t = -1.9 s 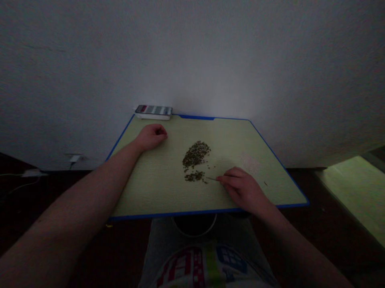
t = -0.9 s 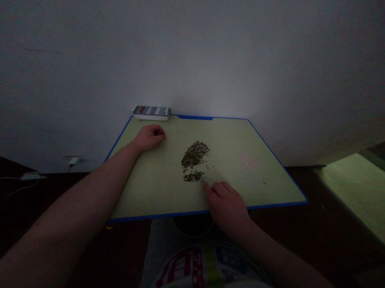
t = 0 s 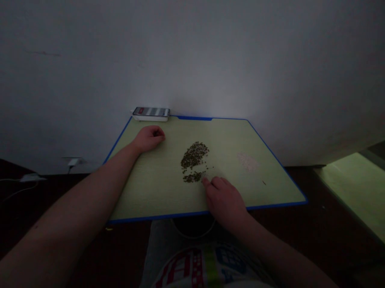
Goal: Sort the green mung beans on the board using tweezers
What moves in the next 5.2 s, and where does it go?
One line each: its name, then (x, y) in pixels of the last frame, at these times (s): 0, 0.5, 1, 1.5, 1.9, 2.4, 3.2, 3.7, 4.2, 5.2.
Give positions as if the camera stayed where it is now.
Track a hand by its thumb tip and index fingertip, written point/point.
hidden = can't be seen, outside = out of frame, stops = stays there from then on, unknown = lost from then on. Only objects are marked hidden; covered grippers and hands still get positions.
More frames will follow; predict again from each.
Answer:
small clear plastic scraper: (205, 178) (222, 171) (241, 160) (213, 177) (216, 170) (240, 161) (231, 152) (215, 163) (208, 167) (222, 174)
right hand: (209, 190)/(203, 179) (226, 179)/(221, 171) (246, 167)/(242, 161) (220, 185)/(213, 177) (222, 182)/(215, 173) (242, 167)/(238, 161) (236, 157)/(232, 153) (221, 165)/(216, 159) (215, 169)/(210, 163) (228, 181)/(224, 171)

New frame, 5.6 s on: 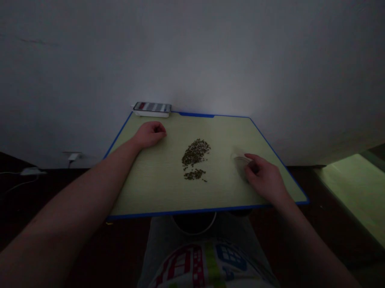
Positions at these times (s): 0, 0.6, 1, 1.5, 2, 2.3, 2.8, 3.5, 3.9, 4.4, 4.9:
small clear plastic scraper: (242, 159) (212, 172) (210, 171) (210, 175) (216, 174) (211, 173) (221, 173) (234, 167) (216, 167) (214, 172) (227, 163)
right hand: (246, 167)/(243, 157) (221, 177)/(212, 168) (219, 175)/(210, 166) (217, 182)/(210, 171) (222, 181)/(216, 168) (217, 180)/(211, 169) (226, 179)/(221, 169) (238, 171)/(235, 163) (224, 172)/(217, 164) (222, 176)/(214, 169) (232, 167)/(229, 158)

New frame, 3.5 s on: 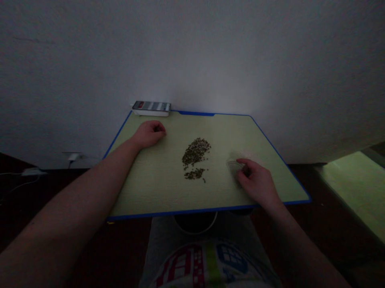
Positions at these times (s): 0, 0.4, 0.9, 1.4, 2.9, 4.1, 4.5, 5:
small clear plastic scraper: (235, 166) (217, 166) (215, 171) (228, 162) (204, 163) stops
right hand: (239, 170)/(236, 162) (225, 171)/(218, 163) (223, 176)/(215, 168) (233, 166)/(229, 157) (213, 159)/(203, 160) (213, 160)/(204, 161) stops

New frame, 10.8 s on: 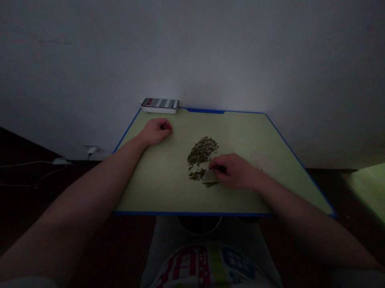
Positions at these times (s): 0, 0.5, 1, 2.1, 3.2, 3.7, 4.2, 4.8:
small clear plastic scraper: (210, 175) (209, 173) (209, 174) (208, 172) (207, 174) (204, 172) (201, 170) (200, 172)
right hand: (219, 172)/(209, 172) (216, 169)/(207, 168) (216, 171)/(206, 170) (215, 169)/(205, 167) (212, 170)/(203, 168) (208, 169)/(200, 167) (206, 169)/(198, 165) (206, 170)/(196, 168)

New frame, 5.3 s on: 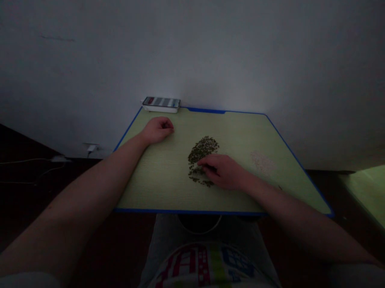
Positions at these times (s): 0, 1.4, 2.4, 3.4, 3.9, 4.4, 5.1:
small clear plastic scraper: (199, 171) (207, 176) (193, 193) (207, 202) (199, 191) (166, 204) (199, 202)
small cluster of green mung beans: (202, 181) (204, 188) (194, 203) (191, 208) (191, 208) (192, 209) hidden
right hand: (205, 169)/(196, 166) (213, 173)/(205, 171) (198, 189)/(191, 187) (216, 204)/(210, 198) (208, 188)/(201, 190) (175, 201)/(162, 212) (206, 198)/(194, 198)

